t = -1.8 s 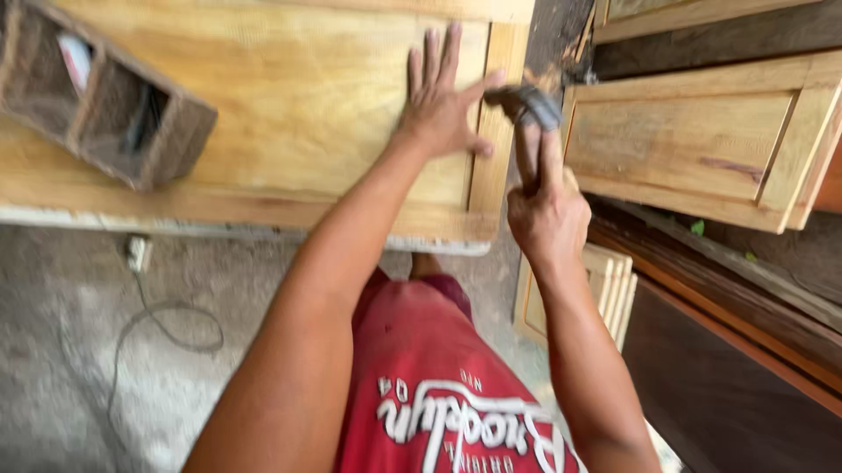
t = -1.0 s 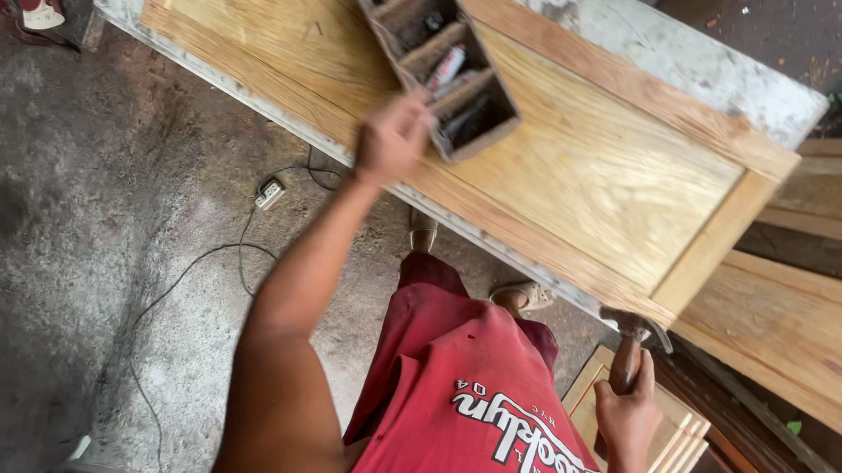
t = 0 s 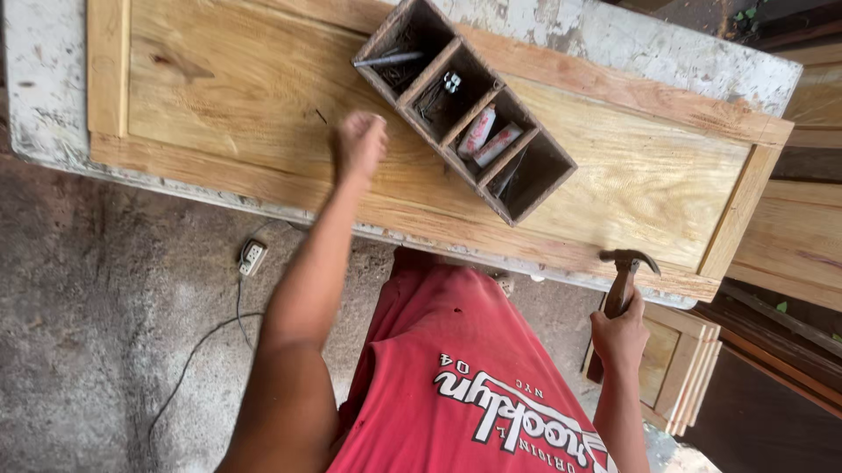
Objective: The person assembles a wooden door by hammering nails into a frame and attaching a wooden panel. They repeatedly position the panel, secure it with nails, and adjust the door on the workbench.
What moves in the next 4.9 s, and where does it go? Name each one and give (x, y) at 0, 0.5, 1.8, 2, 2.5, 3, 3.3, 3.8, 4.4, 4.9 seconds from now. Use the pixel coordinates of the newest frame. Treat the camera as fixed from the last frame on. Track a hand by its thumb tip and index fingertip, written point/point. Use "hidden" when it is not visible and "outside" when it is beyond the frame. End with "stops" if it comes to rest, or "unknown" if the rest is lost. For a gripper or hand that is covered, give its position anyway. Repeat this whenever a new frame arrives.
claw hammer with wooden handle: (621, 286) (616, 288) (611, 290) (591, 270) (612, 213) (593, 155) (580, 141) (560, 94) (546, 70) (553, 72)
dark wooden compartment box: (464, 112) (451, 112) (194, 126) stops
left hand: (384, 115)/(380, 128) (418, 135)/(420, 128) (165, 62)/(171, 58) (284, 72)/(289, 66) (441, 71)/(443, 66) (495, 63)/(497, 61) (496, 65)/(499, 63) (498, 69)/(499, 41) (496, 60)/(500, 37) (465, 71)/(468, 45)
right hand: (600, 315)/(637, 288) (589, 312)/(619, 300) (595, 313)/(620, 296) (581, 294)/(602, 266) (607, 243)/(624, 210) (580, 183)/(598, 152) (569, 172)/(587, 134) (558, 131)/(579, 81) (556, 108)/(565, 47) (562, 115)/(576, 61)

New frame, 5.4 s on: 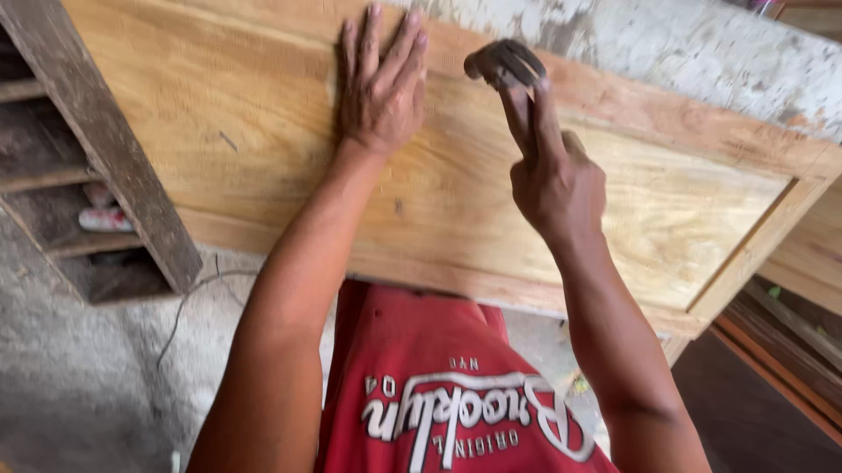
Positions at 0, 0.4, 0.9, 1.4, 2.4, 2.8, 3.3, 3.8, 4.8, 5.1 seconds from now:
claw hammer with wooden handle: (517, 100) (536, 104) (508, 128) (506, 114) (491, 300) (493, 356) (485, 370) (452, 318) (438, 327) (444, 315)
small metal nail: (228, 139) (228, 139) (228, 139) (228, 139) hidden hidden hidden (405, 269) hidden hidden
left hand: (425, 71)/(427, 36) (420, 73)/(421, 39) (424, 77)/(425, 42) (427, 76)/(430, 44) (240, 134)/(233, 137) (367, 236)/(368, 227) (402, 257)/(400, 260) (406, 253)/(401, 245) (376, 225)/(385, 216) (360, 212)/(373, 188)
right hand: (542, 156)/(558, 81) (544, 158)/(543, 87) (530, 170)/(515, 92) (524, 176)/(530, 100) (474, 334)/(512, 296) (481, 383)/(515, 349) (473, 395)/(503, 364) (455, 343)/(469, 328) (442, 343)/(445, 319) (446, 341)/(442, 317)

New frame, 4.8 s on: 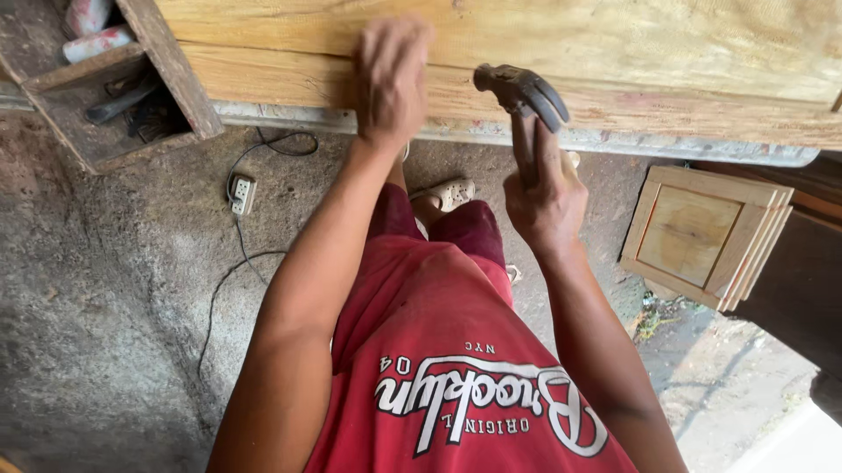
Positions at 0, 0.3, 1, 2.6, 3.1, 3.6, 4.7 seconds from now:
claw hammer with wooden handle: (525, 129) (533, 101) (526, 117) (672, 65) outside hidden hidden
dark wooden compartment box: (89, 53) (89, 53) (89, 53) (89, 53) (89, 53) (89, 53) outside
left hand: (417, 47)/(430, 17) (396, 35)/outside (398, 49)/(411, 2) (433, 116)/(429, 81) (398, 262)/(387, 259) (350, 262)/(328, 257) outside
right hand: (528, 165)/(539, 96) (534, 155)/(536, 88) (517, 164)/(540, 110) (651, 122)/(695, 44) outside unknown

